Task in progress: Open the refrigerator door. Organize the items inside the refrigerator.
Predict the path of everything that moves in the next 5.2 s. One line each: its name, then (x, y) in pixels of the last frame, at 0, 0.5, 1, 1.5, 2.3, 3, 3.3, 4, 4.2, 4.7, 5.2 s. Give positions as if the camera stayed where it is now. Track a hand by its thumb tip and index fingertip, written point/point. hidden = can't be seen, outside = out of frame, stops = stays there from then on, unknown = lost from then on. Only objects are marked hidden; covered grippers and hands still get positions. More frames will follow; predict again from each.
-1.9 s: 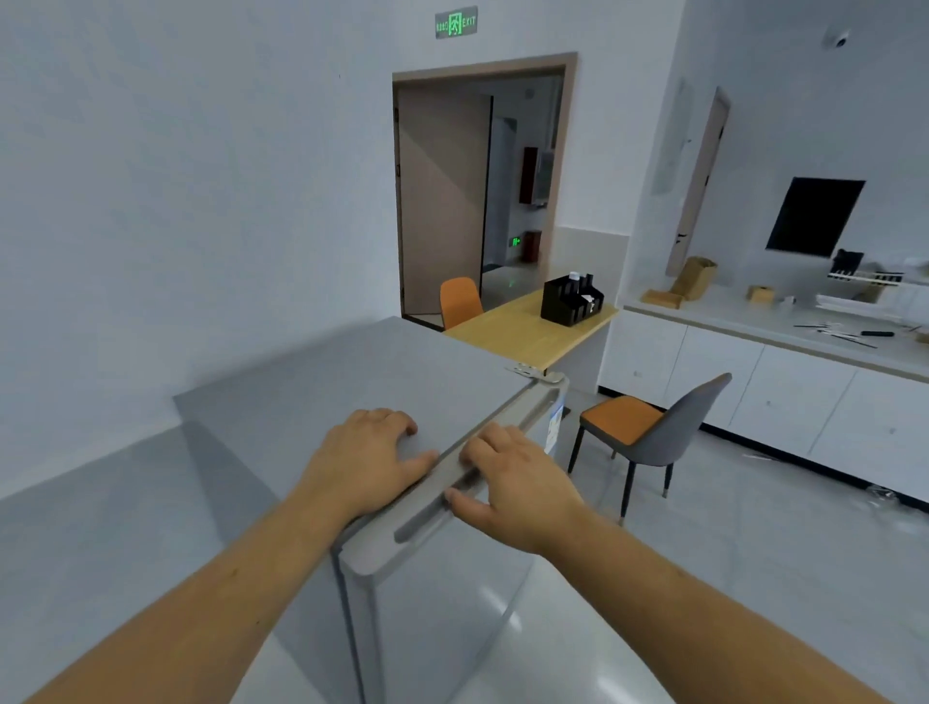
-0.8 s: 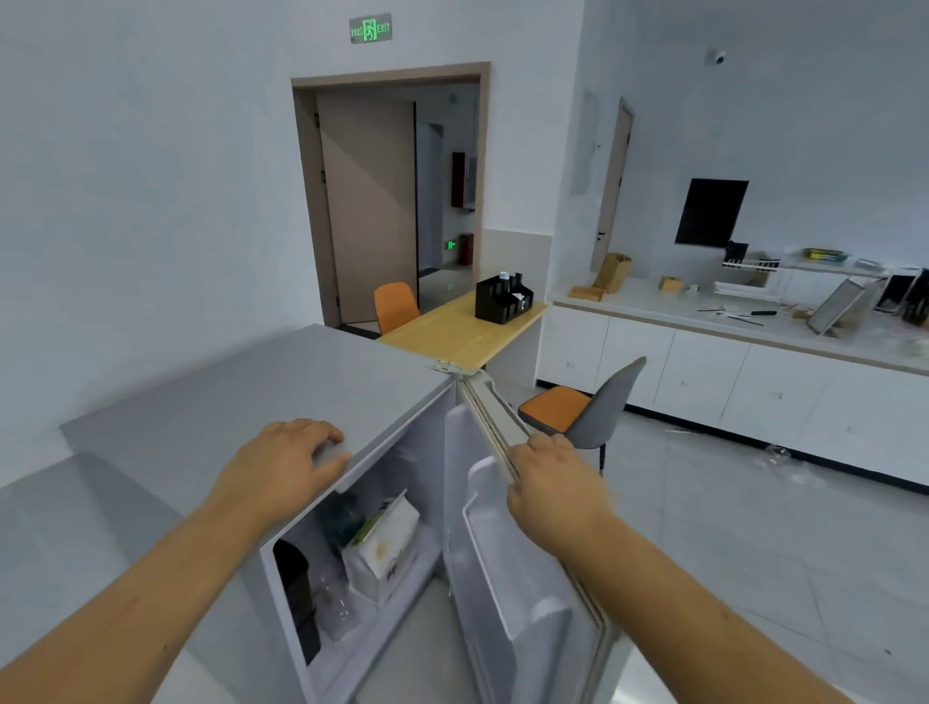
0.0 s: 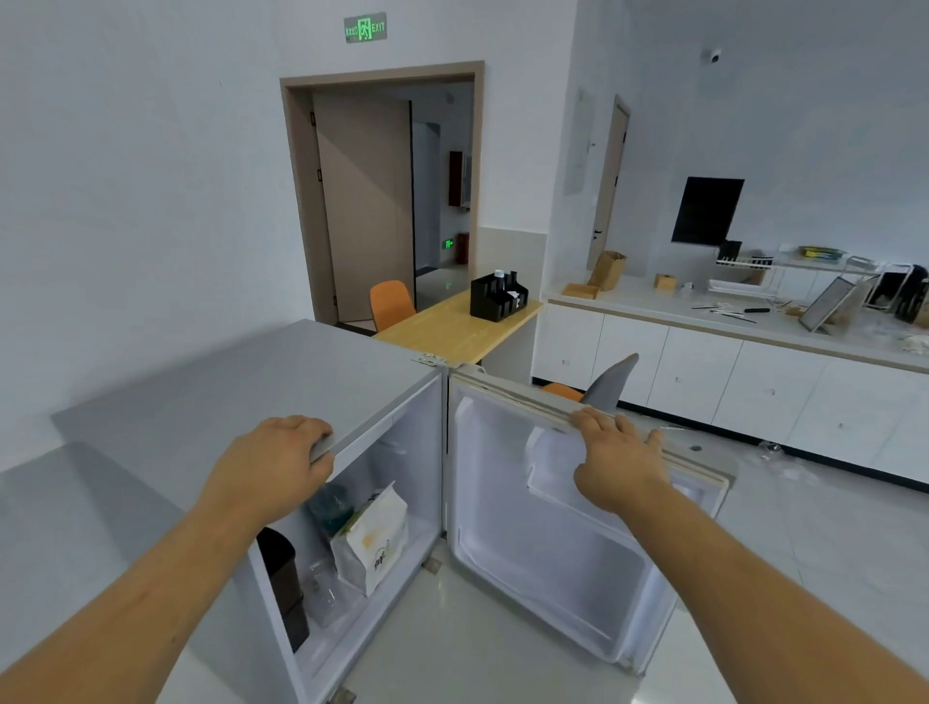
mini refrigerator door: (566, 523) (564, 479) stops
white paper bag with yellow label: (372, 540) (372, 540) (372, 524) (383, 508) (377, 479) stops
clear plastic cup: hidden hidden hidden (353, 479) (353, 479) (353, 479) (352, 481) (352, 493) (353, 493) (373, 533) (362, 552)
left hand: (327, 448)/(323, 430) (393, 569)/(380, 552) (357, 524)/(339, 519) (405, 512)/(383, 517) (365, 564)/(361, 552) (333, 597)/(319, 590) (336, 545)/(342, 541) (344, 492)/(355, 499) (345, 508)/(354, 503) (363, 550)/(371, 553) (358, 573)/(345, 575)
right hand: (595, 465)/(577, 411) (479, 533)/(476, 533) (376, 503)/(381, 511) (383, 497)/(381, 497) (374, 521)/(367, 515) (321, 578)/(339, 561) (346, 501)/(355, 467) (347, 523)/(343, 480) (351, 527)/(347, 471) (366, 570)/(370, 512) (359, 584)/(372, 524)

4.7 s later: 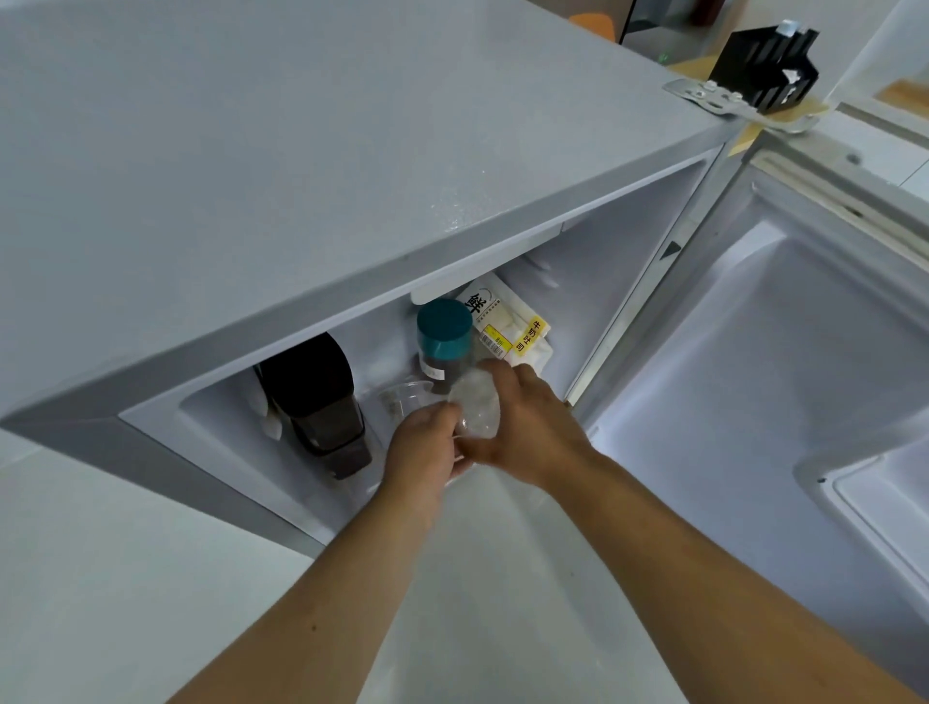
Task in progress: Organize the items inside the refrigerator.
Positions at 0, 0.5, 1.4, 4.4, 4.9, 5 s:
clear plastic cup: (475, 404) (454, 407) (429, 402) (462, 391) stops
dark brown lidded container: (311, 386) (311, 386) (311, 386) (401, 364) (410, 378) (410, 378)
dark brown lidded container: (341, 449) (341, 449) (341, 449) (327, 423) (343, 391) (345, 390)
left hand: (456, 411)/(465, 417) (441, 433)/(425, 425) (408, 416)/(413, 415) (402, 468)/(365, 448) unknown
right hand: (452, 446)/(479, 363) (440, 439)/(478, 371) (406, 427)/(433, 377) (399, 423)/(369, 382) (336, 433)/(320, 406) (345, 433)/(326, 405)

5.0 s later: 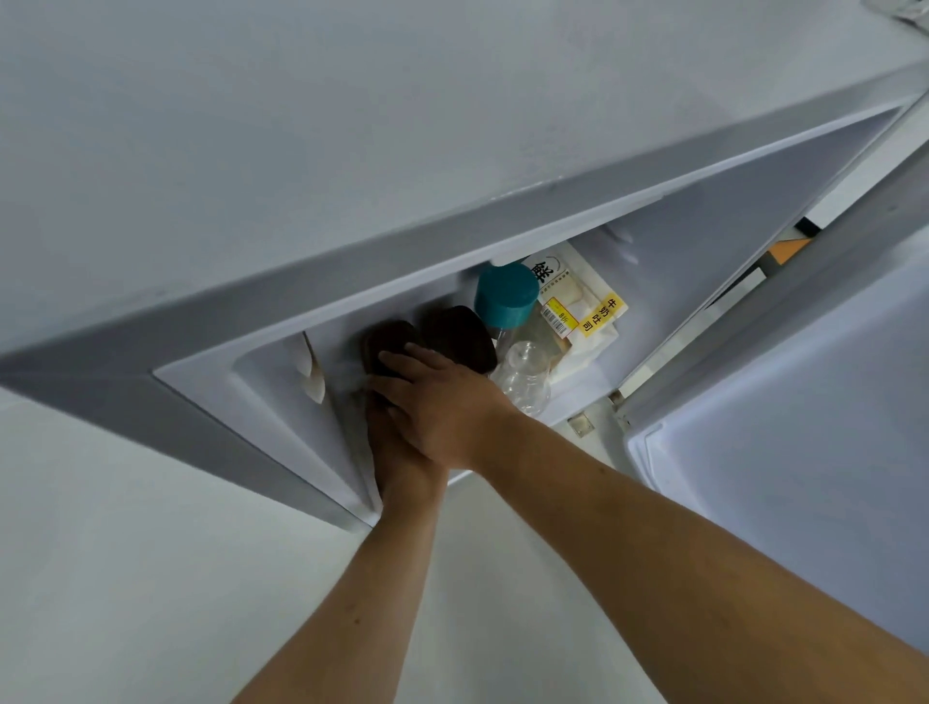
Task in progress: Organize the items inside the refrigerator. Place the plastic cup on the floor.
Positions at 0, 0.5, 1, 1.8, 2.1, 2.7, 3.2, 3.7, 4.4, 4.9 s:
clear plastic cup: (523, 373) (522, 376) (513, 378) (534, 388) (571, 409) (589, 441) (597, 465) (595, 479) (659, 636) outside
clear plastic cup: hidden hidden (504, 411) (504, 408) (520, 394) (526, 398) hidden hidden (557, 576) outside
dark brown lidded container: (388, 356) (400, 376) stops
right hand: (386, 402)/(367, 369) (521, 376)/(531, 342) (513, 391)/(517, 339) (526, 410)/(543, 359) (542, 429)/(587, 390) (553, 453)/(597, 413) (582, 492)/(617, 449) (582, 504)/(613, 460) (639, 650)/(681, 584) outside/(516, 692)

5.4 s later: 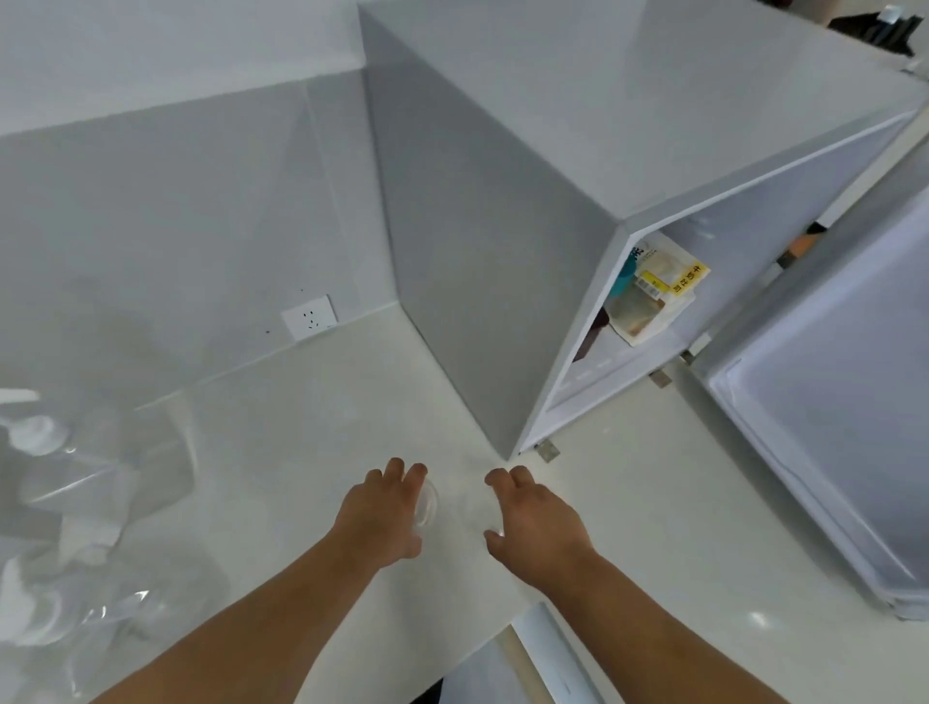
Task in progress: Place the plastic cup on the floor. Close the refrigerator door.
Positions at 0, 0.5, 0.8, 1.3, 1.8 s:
left hand: (415, 539)/(415, 471) (444, 538)/(432, 464) (639, 504)/(612, 445) outside (815, 109)/(772, 111)
right hand: (488, 530)/(492, 483) (489, 535)/(502, 483) (696, 500)/(715, 450) outside outside

